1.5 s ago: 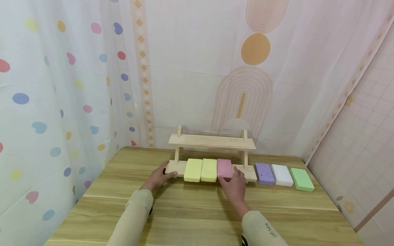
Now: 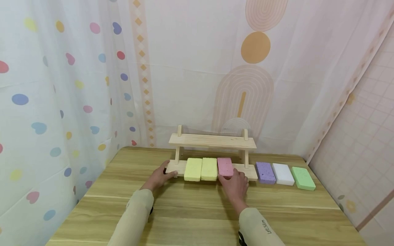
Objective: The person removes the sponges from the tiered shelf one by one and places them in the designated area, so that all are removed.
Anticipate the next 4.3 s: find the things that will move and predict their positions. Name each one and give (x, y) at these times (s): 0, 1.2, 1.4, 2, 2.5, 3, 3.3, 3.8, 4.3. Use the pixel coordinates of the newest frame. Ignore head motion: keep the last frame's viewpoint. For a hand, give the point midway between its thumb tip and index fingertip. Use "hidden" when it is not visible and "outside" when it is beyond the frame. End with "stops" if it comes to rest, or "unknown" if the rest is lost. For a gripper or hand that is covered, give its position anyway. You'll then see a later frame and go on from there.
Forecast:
pink sponge: (225, 167) (241, 174) (246, 175) (264, 178) (271, 186) (273, 192) (272, 194) stops
right hand: (217, 172) (234, 178) (239, 179) (257, 183) (263, 190) (266, 195) (264, 198) (263, 193) (255, 185)

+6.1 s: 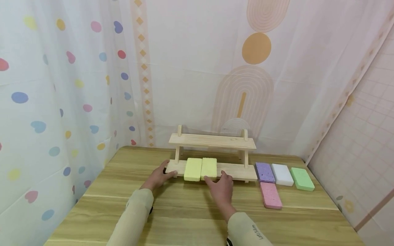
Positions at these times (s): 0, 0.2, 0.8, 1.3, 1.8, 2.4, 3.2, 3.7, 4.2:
yellow sponge: (209, 168) (209, 168) (209, 168) (210, 167) (210, 167) (219, 167) (232, 169) (240, 170) (254, 173)
right hand: (204, 173) (202, 173) (201, 171) (201, 172) (201, 171) (210, 171) (224, 173) (232, 174) (247, 176)

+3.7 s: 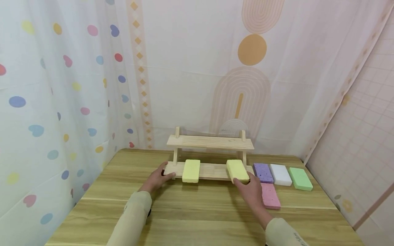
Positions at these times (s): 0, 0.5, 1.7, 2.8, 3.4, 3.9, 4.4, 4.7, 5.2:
yellow sponge: (238, 171) (251, 174) (290, 186) (290, 196) (287, 196) stops
right hand: (230, 175) (245, 177) (281, 189) (281, 197) (284, 194) (276, 187) (263, 181) (254, 179) (238, 177)

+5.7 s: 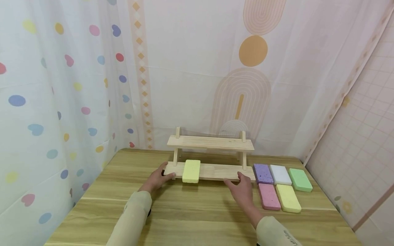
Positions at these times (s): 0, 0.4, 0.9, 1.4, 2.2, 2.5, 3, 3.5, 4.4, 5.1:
yellow sponge: (191, 171) (191, 171) (191, 171) (192, 170) (191, 170) (192, 169) (196, 170) (203, 172) (226, 174) (247, 177)
right hand: (222, 175) (208, 174) (194, 174) (184, 174) (182, 173) (183, 173) (188, 173) (195, 175) (220, 177) (242, 180)

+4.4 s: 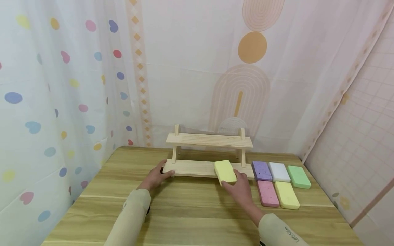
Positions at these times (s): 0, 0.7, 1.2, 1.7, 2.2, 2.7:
yellow sponge: (225, 172) (246, 174) (258, 177) (270, 178) (284, 180) (297, 184)
right hand: (219, 175) (240, 177) (252, 180) (264, 182) (278, 183) (291, 186)

